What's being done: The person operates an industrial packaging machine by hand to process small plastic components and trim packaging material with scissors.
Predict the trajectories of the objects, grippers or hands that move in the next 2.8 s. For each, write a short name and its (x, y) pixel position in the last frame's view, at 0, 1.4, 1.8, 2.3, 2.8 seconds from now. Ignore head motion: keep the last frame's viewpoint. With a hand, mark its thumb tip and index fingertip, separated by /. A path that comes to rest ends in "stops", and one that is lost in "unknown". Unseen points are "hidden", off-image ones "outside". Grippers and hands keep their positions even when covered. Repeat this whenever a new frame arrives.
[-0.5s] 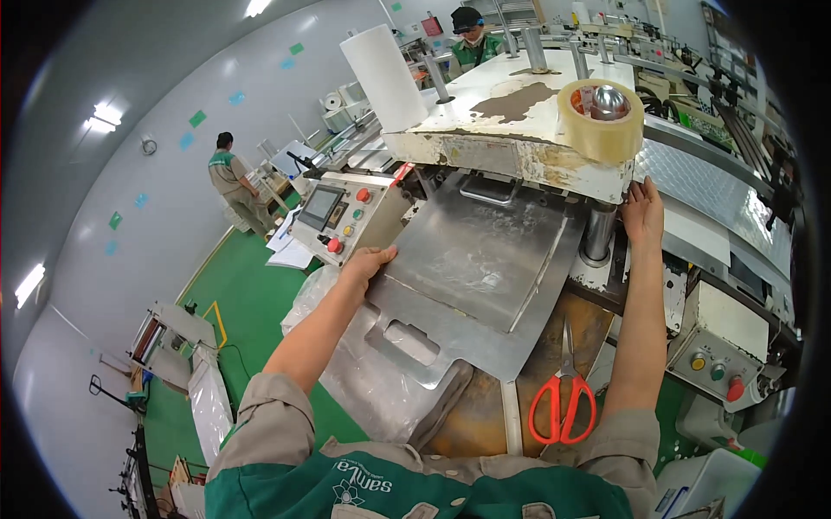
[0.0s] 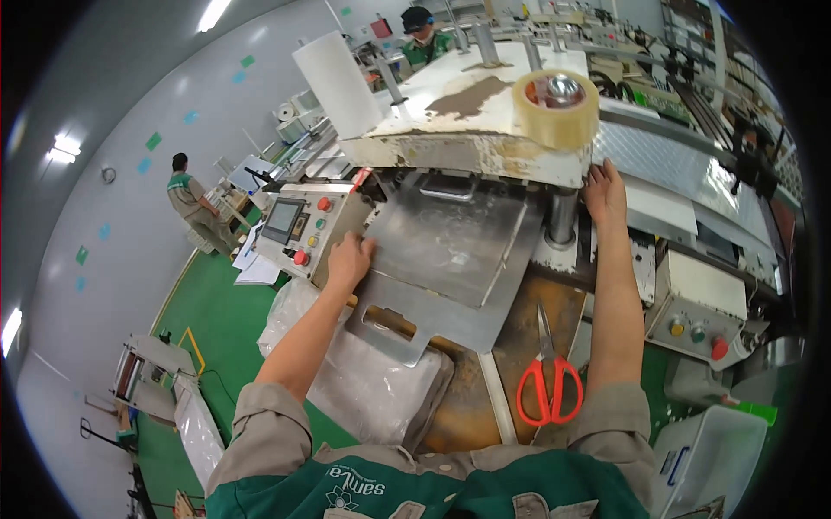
flat metal die plate with handle: (441, 259) (450, 249) (459, 251) (453, 231) (469, 210)
left hand: (375, 242)/(360, 235) (351, 272)/(339, 255) (377, 255)/(385, 265) (385, 225)/(391, 232) (405, 197)/(411, 207)
right hand: (605, 160)/(592, 156) (586, 205)/(580, 209) (536, 290)/(530, 293) (523, 268)/(517, 272) (543, 219)/(537, 228)

